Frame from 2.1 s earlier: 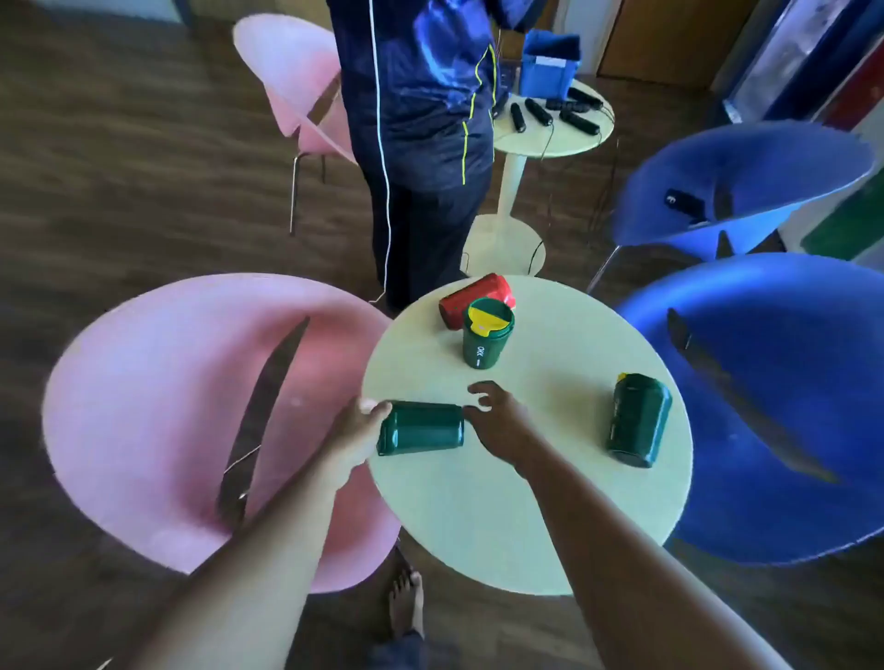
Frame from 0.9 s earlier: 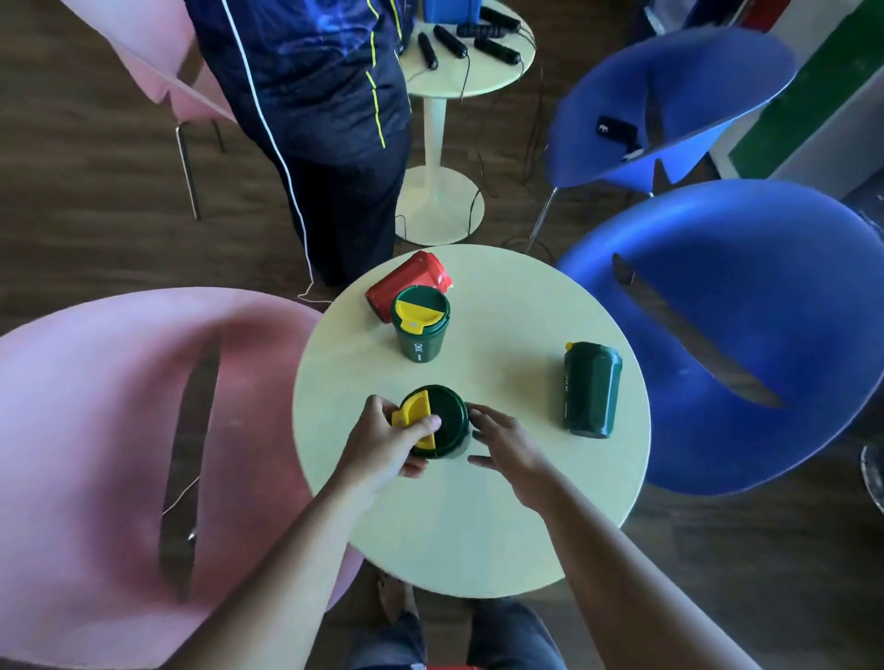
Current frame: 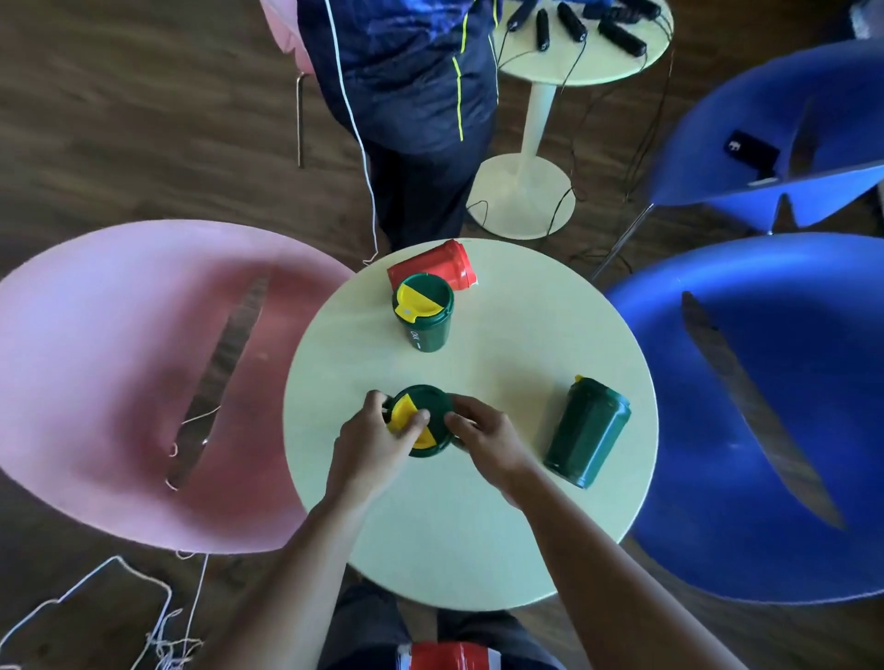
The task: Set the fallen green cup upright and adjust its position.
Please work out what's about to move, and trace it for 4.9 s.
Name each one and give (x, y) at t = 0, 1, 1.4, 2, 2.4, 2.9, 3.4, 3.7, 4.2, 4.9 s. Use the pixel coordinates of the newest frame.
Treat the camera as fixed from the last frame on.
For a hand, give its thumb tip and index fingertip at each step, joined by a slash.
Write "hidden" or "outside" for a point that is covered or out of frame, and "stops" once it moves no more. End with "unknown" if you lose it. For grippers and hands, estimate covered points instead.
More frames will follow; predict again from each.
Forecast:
green cup with yellow lid flap: (587, 431) (588, 434) (591, 424) (517, 427) (501, 442) stops
left hand: (426, 408)/(393, 404) (604, 428)/(575, 387) (609, 426)/(591, 393) (484, 433)/(505, 385) (458, 465)/(502, 400) (437, 451)/(459, 379) (427, 454)/(452, 385) (430, 454)/(453, 385) (428, 442)/(447, 370) (418, 448)/(441, 382)
right hand: (448, 417)/(436, 402) (627, 425)/(622, 419) (655, 408)/(620, 407) (546, 422)/(550, 425) (518, 447)/(523, 449) (501, 454)/(502, 481) (494, 447)/(520, 440) (496, 446)/(521, 445) (508, 437)/(539, 437) (499, 438)/(521, 438)

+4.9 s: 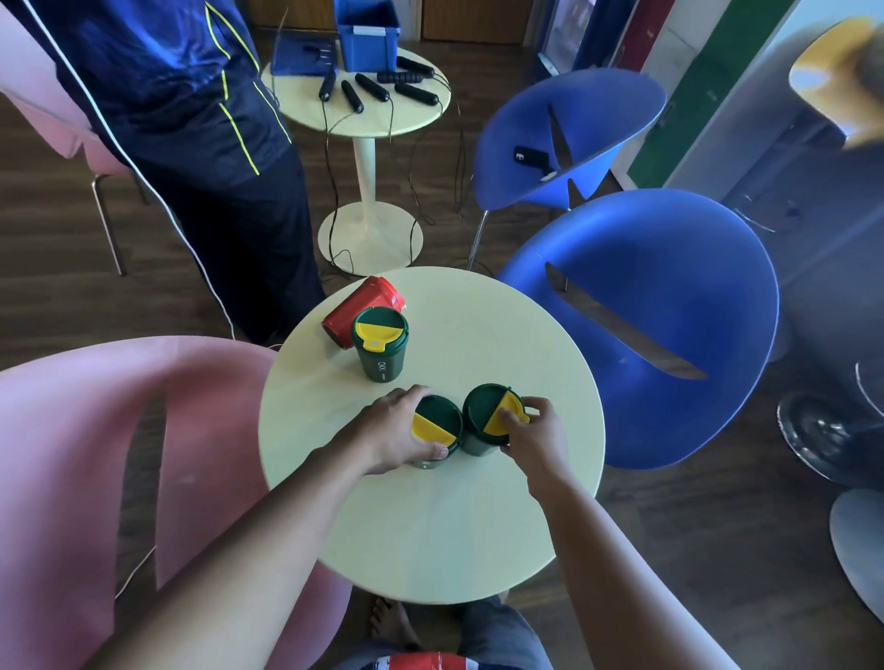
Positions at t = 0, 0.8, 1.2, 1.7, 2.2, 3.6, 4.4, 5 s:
green cup with yellow lid flap: (380, 343) (381, 341) (385, 338) (450, 350) (457, 359) (471, 373) stops
red cup with white lid flap: (360, 304) (360, 304) (360, 304) (360, 304) (360, 304) (382, 300) (373, 317) (391, 359)
left hand: (447, 447)/(433, 389) (375, 332)/(359, 344) (379, 330)/(371, 336) (447, 315)/(451, 312) (463, 339)/(446, 337) (391, 298)/(383, 287) (368, 287)/(358, 304) (405, 334)/(390, 317)
right hand: (501, 410)/(514, 403) (420, 334)/(423, 321) (407, 318)/(409, 300) (476, 324)/(490, 341) (485, 336)/(477, 330) (453, 276)/(455, 284) (394, 278)/(391, 287) (395, 329)/(393, 322)

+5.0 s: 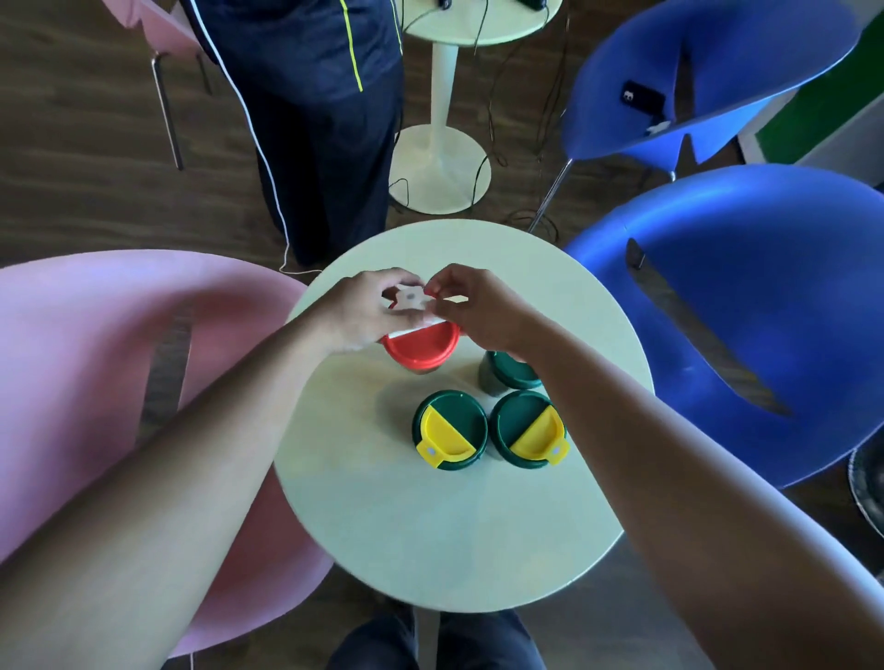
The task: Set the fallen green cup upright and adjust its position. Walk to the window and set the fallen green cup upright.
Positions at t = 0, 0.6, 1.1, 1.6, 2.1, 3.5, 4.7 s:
green cup with yellow lid flap: (508, 370) (510, 358) (519, 354) (517, 354) (518, 351) (522, 360) hidden
red cup with white lid flap: (420, 334) (440, 346) (452, 354) (451, 355) (452, 356) (449, 360) hidden
left hand: (439, 316)/(426, 288) (444, 319)/(434, 317) (455, 329)/(444, 326) (447, 330)/(438, 328) (446, 331)/(437, 330) (453, 410)/(416, 399) outside
right hand: (429, 304)/(428, 296) (510, 326)/(507, 317) (539, 386)/(539, 356) (552, 369)/(561, 339) (554, 364)/(556, 329) (542, 416)/(551, 406) outside

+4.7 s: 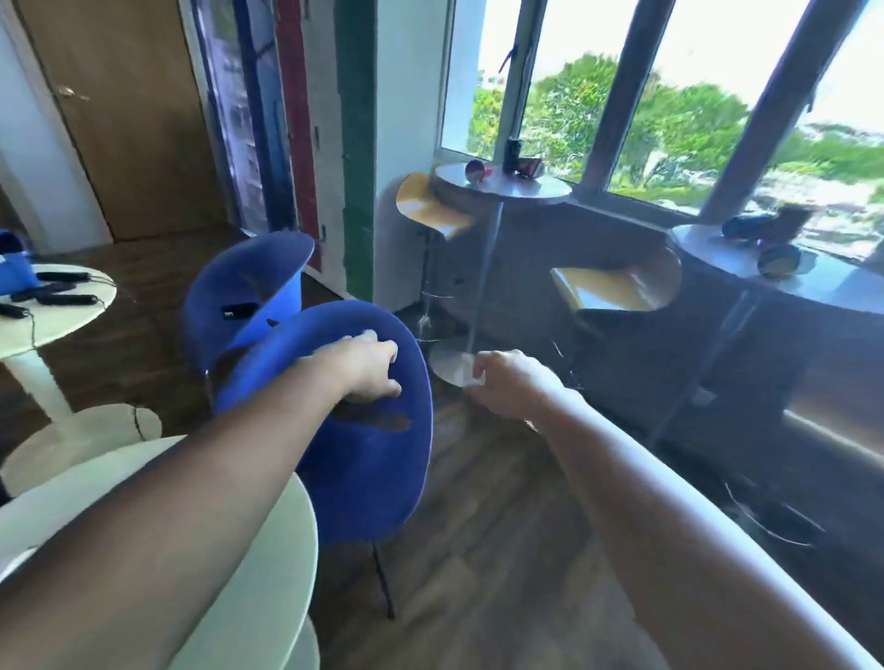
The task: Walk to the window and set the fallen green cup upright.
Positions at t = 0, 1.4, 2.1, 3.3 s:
dark green cup with yellow lid flap: (785, 260) (785, 260) (795, 259) (819, 246)
left hand: (395, 385)/(386, 365) (774, 274)/(767, 263) (785, 255)/(776, 243) (826, 221)/(812, 223)
right hand: (468, 388)/(477, 376) (822, 282)/(824, 289) (818, 265)/(820, 252) (827, 254)/(837, 246)

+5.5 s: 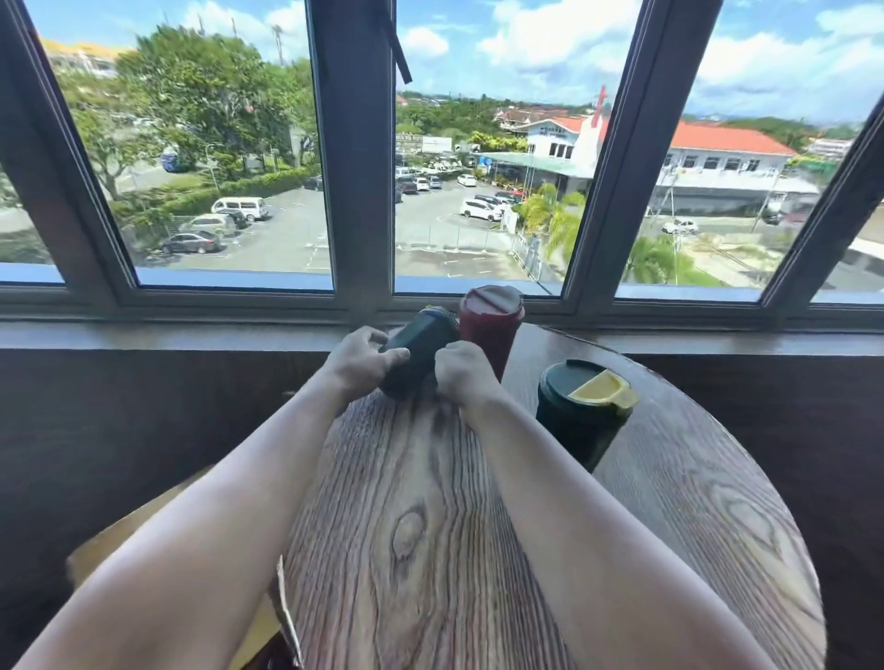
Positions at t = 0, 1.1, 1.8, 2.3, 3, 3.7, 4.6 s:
dark green cup with yellow lid flap: (581, 413) (581, 413) (564, 425) (562, 423) (566, 425) (552, 418) (552, 418)
dark green cup with yellow lid flap: (416, 351) (422, 414) (485, 423) (497, 429) (495, 417) stops
dark red cup with white lid flap: (490, 326) (490, 326) (490, 326) (490, 326) (490, 326) (491, 329) (521, 348)
left hand: (408, 354)/(391, 349) (441, 413)/(403, 331) (481, 431)/(474, 380) (495, 439)/(486, 382) (493, 355)/(492, 331) (487, 302)/(472, 303) (526, 325)/(496, 331)
right hand: (440, 366)/(438, 367) (457, 386)/(455, 377) (593, 408)/(595, 392) (601, 421)/(603, 397) (602, 383)/(590, 369) (519, 306)/(514, 319) (530, 321)/(519, 335)

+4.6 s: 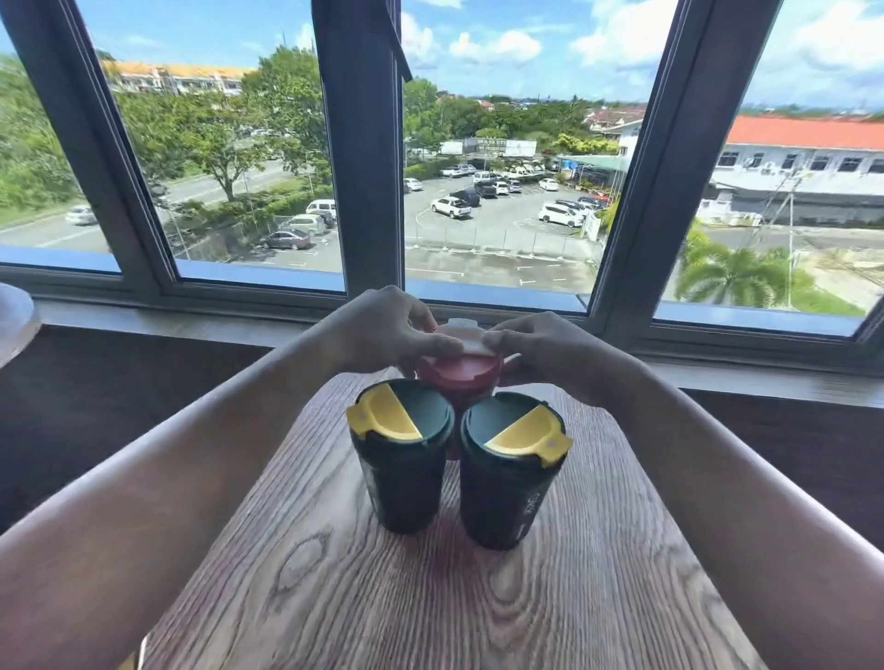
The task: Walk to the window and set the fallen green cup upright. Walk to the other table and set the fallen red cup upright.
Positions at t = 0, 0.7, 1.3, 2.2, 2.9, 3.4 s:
dark red cup with white lid flap: (460, 373) (468, 376) (469, 377) (344, 408) hidden hidden
left hand: (466, 347)/(441, 351) (473, 356)/(444, 355) (465, 350)/(443, 350) outside outside outside
right hand: (483, 342)/(474, 357) (488, 349)/(481, 371) (490, 344)/(484, 364) outside outside outside

